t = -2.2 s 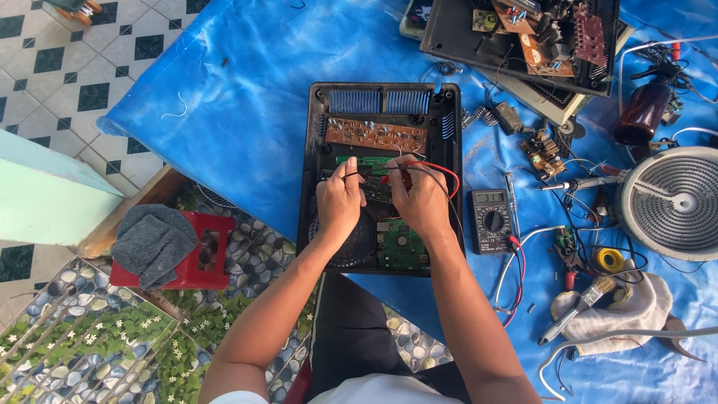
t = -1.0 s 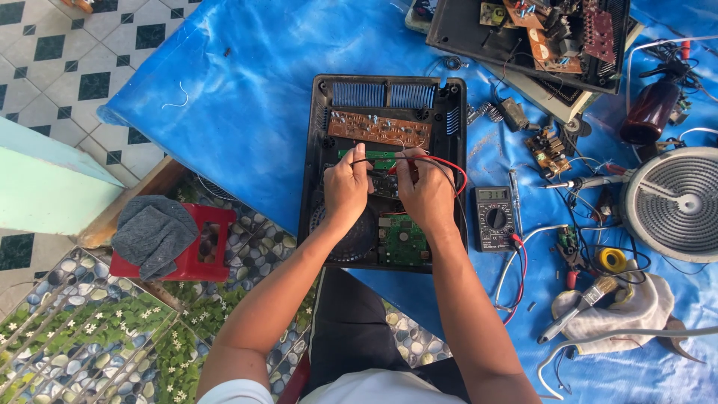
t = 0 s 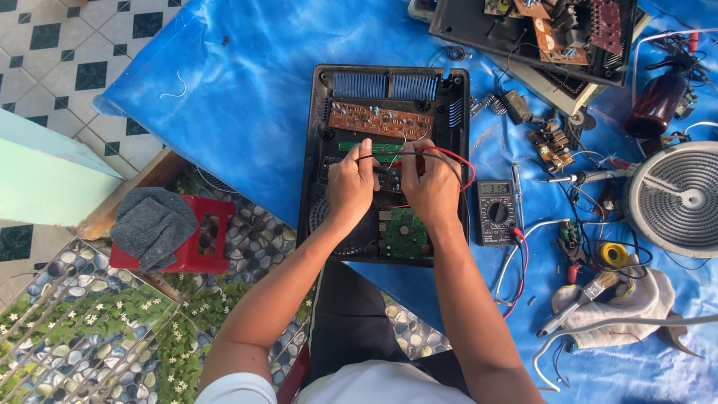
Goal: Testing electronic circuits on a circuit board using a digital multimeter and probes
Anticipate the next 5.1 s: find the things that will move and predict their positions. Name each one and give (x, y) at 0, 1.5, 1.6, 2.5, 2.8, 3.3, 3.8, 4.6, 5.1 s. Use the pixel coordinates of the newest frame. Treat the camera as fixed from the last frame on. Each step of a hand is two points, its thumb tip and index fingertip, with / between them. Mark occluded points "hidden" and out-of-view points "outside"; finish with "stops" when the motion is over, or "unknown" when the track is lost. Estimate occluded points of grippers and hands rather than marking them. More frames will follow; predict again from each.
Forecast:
red multimeter probe: (405, 159) (406, 167) (406, 166) (407, 167) (408, 167) (405, 169) (403, 171) (404, 170) (398, 174)
left hand: (366, 143)/(378, 169) (373, 152)/(377, 176) (375, 154)/(377, 179) (371, 152)/(378, 176) (371, 151)/(379, 175) (362, 148)/(370, 172) (361, 149)/(370, 175) (360, 149)/(370, 175) (352, 149)/(364, 175)
right hand: (406, 146)/(405, 155) (407, 155)/(407, 167) (407, 153)/(407, 167) (408, 152)/(408, 165) (409, 152)/(407, 165) (407, 155)/(404, 167) (403, 157)/(402, 165) (402, 156)/(401, 165) (393, 163)/(399, 183)

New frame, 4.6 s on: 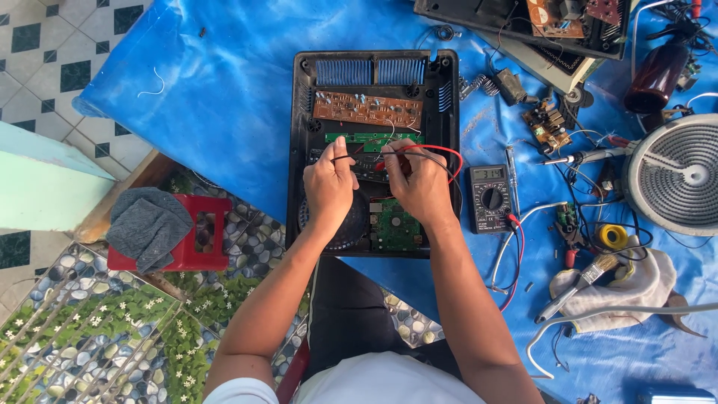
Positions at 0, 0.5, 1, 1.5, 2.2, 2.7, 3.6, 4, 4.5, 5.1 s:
black multimeter probe: (335, 162) (332, 161) (328, 162) (329, 162) (345, 156) stops
right hand: (386, 146)/(386, 155) (376, 153)/(385, 174) (377, 152)/(386, 176) (384, 148)/(383, 160) (395, 140)/(402, 167) (397, 142)/(400, 169) (401, 144)/(402, 161) (405, 147)/(403, 162) (404, 148)/(403, 163) (400, 144)/(399, 158)

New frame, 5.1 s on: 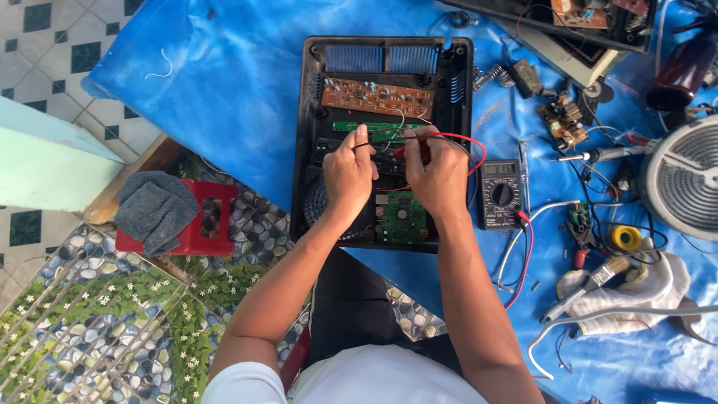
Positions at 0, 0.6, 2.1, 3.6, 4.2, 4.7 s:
black multimeter probe: (357, 149) (360, 152) (374, 165) stops
left hand: (361, 130)/(373, 157) (368, 131)/(378, 157) (382, 144)/(379, 169) stops
right hand: (408, 136)/(407, 151) (414, 136)/(413, 148) (414, 131)/(414, 146) (411, 131)/(413, 146) (414, 129)/(415, 144) (420, 127)/(418, 140)

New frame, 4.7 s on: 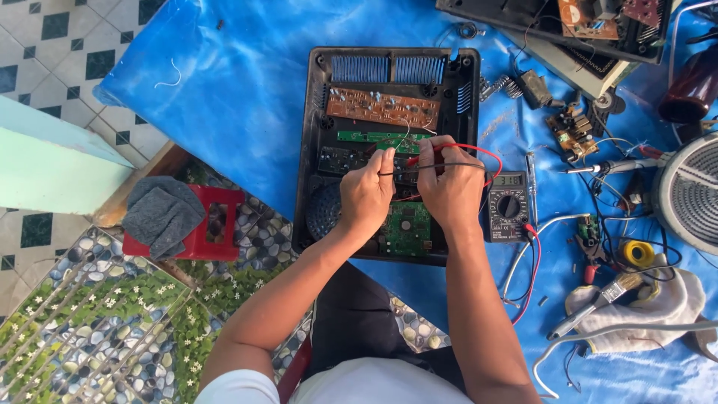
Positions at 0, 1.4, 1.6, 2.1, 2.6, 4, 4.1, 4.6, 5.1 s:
right hand: (426, 139)/(424, 152) (421, 142)/(419, 154) (419, 142)/(417, 154) (416, 142)/(414, 155) (411, 143)/(410, 156) (411, 142)/(415, 154) (412, 144)/(417, 154) (416, 148)/(419, 154) (414, 153)/(415, 158)

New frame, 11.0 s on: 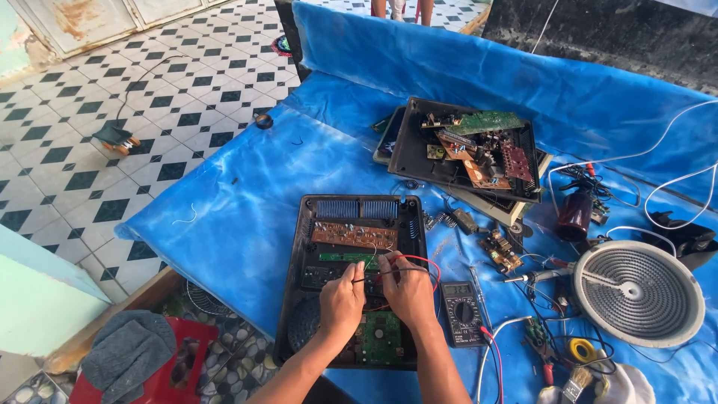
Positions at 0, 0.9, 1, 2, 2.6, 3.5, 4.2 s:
right hand: (382, 261)/(384, 265) (385, 256)/(388, 263) (389, 254)/(391, 262) (395, 251)/(393, 263) (391, 254)/(388, 266) (382, 265)/(390, 284) (384, 265)/(392, 284)

